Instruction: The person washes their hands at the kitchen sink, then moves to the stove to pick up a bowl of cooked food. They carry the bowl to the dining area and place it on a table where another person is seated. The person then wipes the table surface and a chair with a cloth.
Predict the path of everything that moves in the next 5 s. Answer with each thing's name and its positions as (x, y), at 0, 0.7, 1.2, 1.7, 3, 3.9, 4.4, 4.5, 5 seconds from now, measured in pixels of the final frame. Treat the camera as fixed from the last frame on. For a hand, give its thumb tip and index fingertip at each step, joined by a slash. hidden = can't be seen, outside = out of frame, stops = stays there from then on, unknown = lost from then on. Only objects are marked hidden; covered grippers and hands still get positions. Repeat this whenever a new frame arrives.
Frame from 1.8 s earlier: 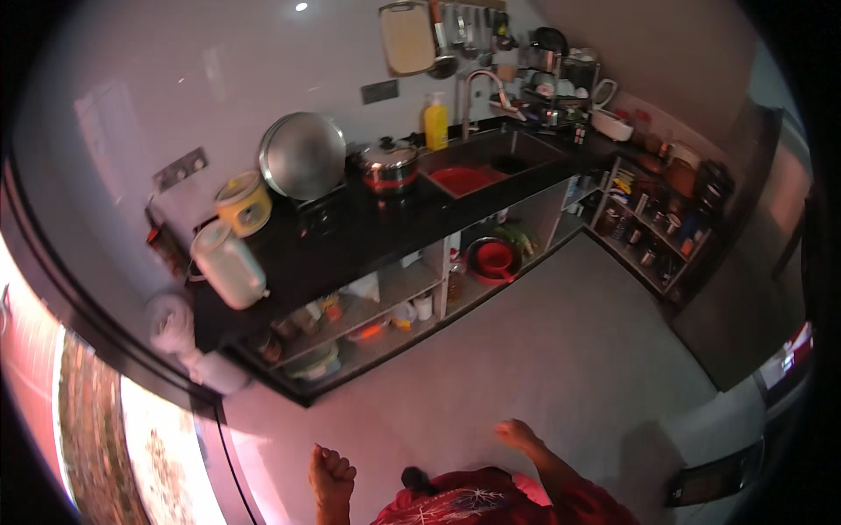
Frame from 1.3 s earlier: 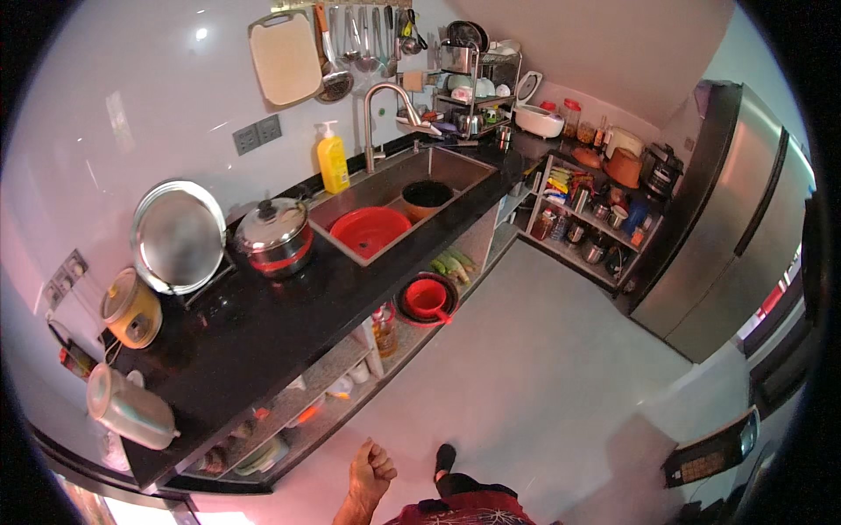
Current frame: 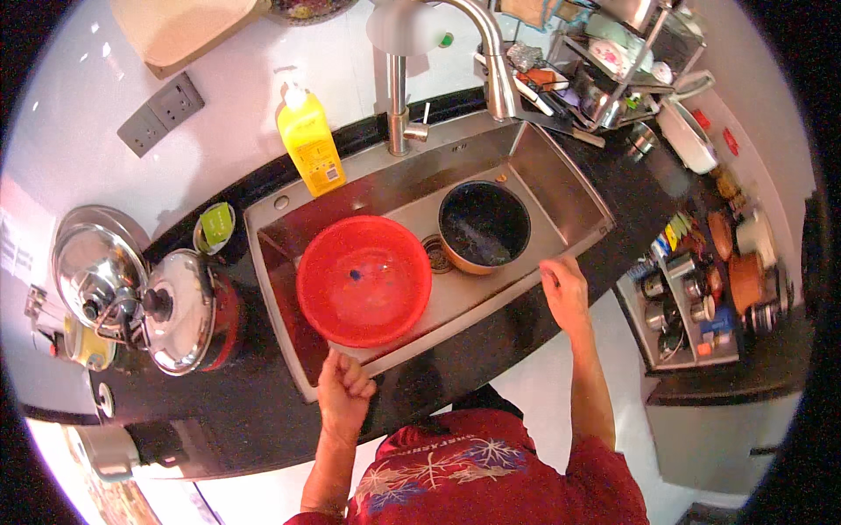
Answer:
orange scouring cloth: (541, 79) (541, 79) (541, 79) (541, 79) (551, 65) (418, 364) (311, 509) (294, 508) outside
left hand: (332, 348)/(340, 368) (383, 349)/(401, 362) (392, 348)/(406, 370) (391, 344)/(406, 364) (399, 336)/(413, 349) (377, 521)/outside outside outside outside
right hand: (547, 272)/(546, 266) (519, 240)/(518, 238) (559, 157)/(557, 153) (562, 75)/(558, 73) (552, 55)/(547, 56) (407, 356)/(383, 340) (295, 505)/(288, 505) (277, 507)/(271, 502) outside

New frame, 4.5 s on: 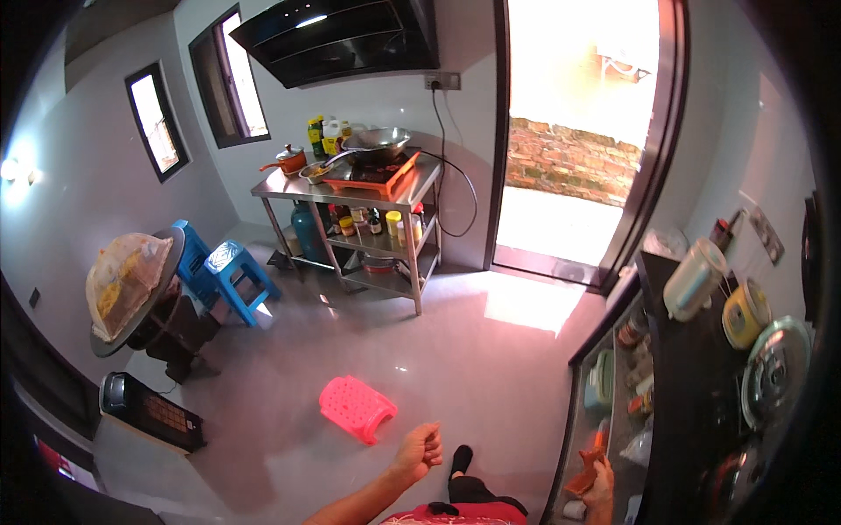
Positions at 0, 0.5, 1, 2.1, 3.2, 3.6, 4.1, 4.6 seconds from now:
orange scouring cloth: (585, 472) (478, 292) (461, 217) (410, 141) (373, 151) (416, 141) (422, 163) (426, 184)
left hand: (436, 422)/(426, 438) (352, 314)/(348, 328) (337, 199)/(331, 199) (340, 162)/(340, 166) (345, 161)/(342, 166) (343, 161)/(341, 166) (342, 161)/(342, 168) (317, 181)/(320, 188)
right hand: (597, 460)/(596, 448) (487, 281)/(482, 277) (471, 206)/(464, 207) (411, 135)/(408, 140) (371, 156)/(371, 148) (414, 146)/(413, 145) (419, 166)/(421, 166) (429, 188)/(426, 187)

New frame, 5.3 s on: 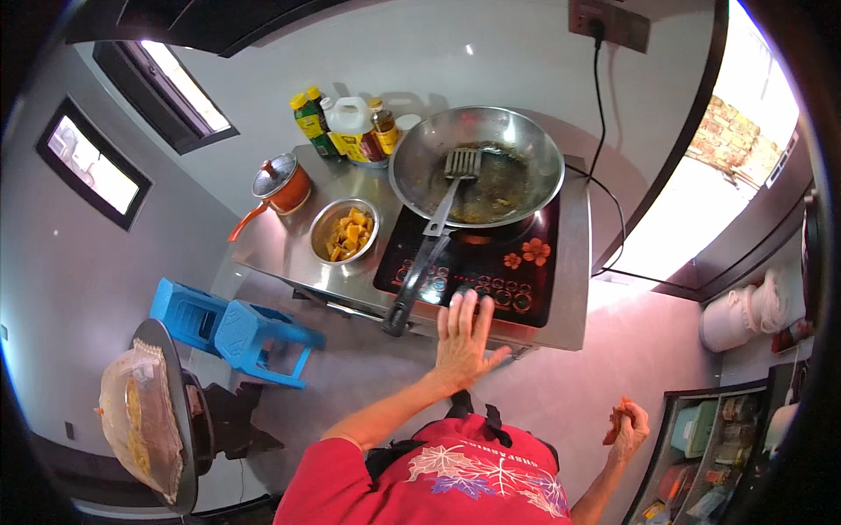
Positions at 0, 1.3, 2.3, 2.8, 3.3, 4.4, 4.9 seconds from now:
orange scouring cloth: (616, 423) outside hidden hidden hidden hidden hidden
left hand: (505, 347)/(487, 302) (673, 509)/(673, 507) unknown
right hand: (627, 409)/(627, 405) outside unknown

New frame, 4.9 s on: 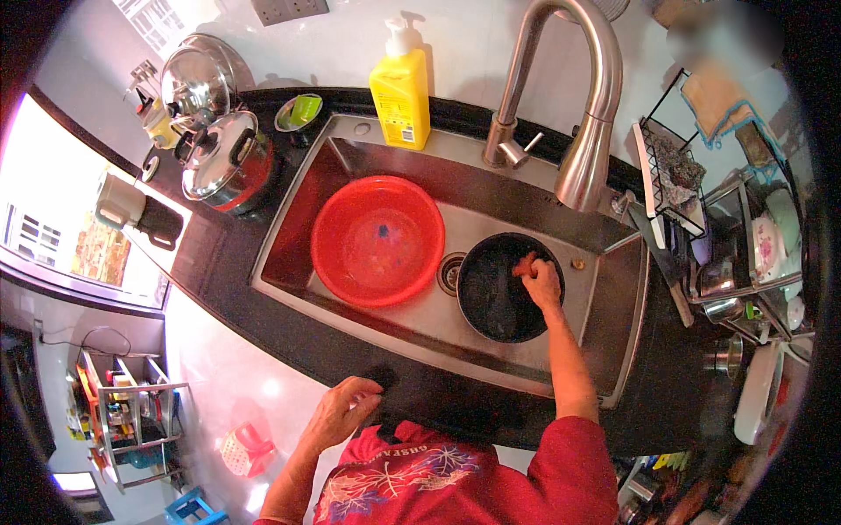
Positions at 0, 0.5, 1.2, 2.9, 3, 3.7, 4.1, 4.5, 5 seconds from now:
orange scouring cloth: (526, 266) (535, 278) (556, 265) (560, 352) stops
small yellowish food scrap: (577, 264) (577, 264) (577, 264) (577, 264) (577, 264) (575, 275) (574, 281) (572, 288) (604, 264)
left hand: (377, 400)/(377, 391) (390, 398)/(391, 387) (386, 396)/(388, 387) (387, 390)/(389, 382) (388, 389)/(389, 381) (393, 367)/(390, 361) (399, 370)/(398, 363) (400, 374)/(398, 365) unknown
right hand: (526, 275)/(531, 271) (542, 259)/(542, 251) (550, 235)/(549, 255) (492, 304)/(492, 298) (492, 305)/(490, 301) (571, 280)/(574, 266) (562, 282)/(569, 274) (571, 286)/(569, 286) (602, 275)/(600, 260)

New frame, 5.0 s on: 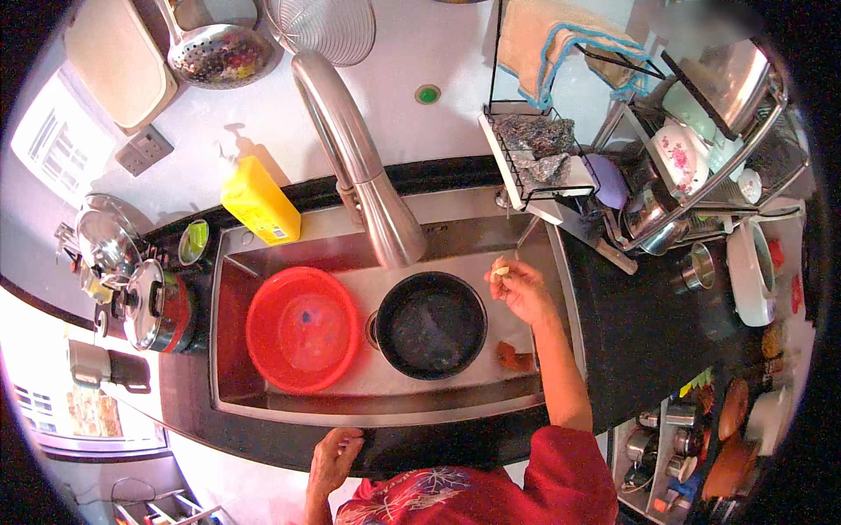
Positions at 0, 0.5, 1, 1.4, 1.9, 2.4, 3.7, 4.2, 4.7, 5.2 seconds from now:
small yellowish food scrap: (501, 269) (504, 293) (468, 257) (501, 282) hidden hidden (499, 269) hidden hidden hidden
right hand: (507, 278)/(498, 265) (500, 294)/(498, 284) (463, 263)/(461, 258) (498, 287)/(498, 278) (510, 264)/(510, 255) (423, 204)/(420, 187) (430, 294)/(427, 313) (417, 238)/(419, 236) (395, 185)/(387, 193) (442, 317)/(444, 316)

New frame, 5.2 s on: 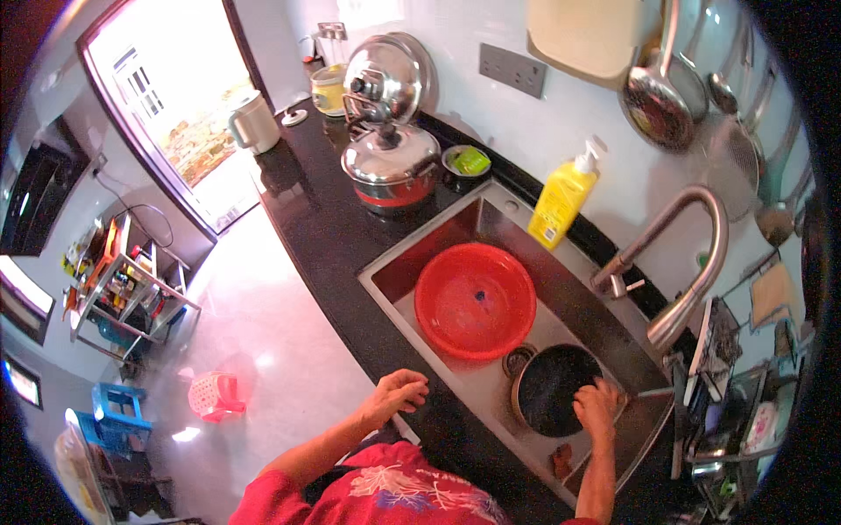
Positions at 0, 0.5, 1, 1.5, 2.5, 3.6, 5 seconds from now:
grey hand towel: hidden hidden hidden hidden hidden (158, 283) (82, 265)
left hand: (421, 383)/(424, 382) (349, 391)/(357, 388) (235, 404)/(244, 403) (202, 408)/(209, 407) (159, 375)/(163, 374) (153, 276)/(166, 270) (81, 274)/(83, 272)
right hand: (576, 392)/(575, 393) (606, 375)/(600, 373) (579, 358)/(589, 357) unknown

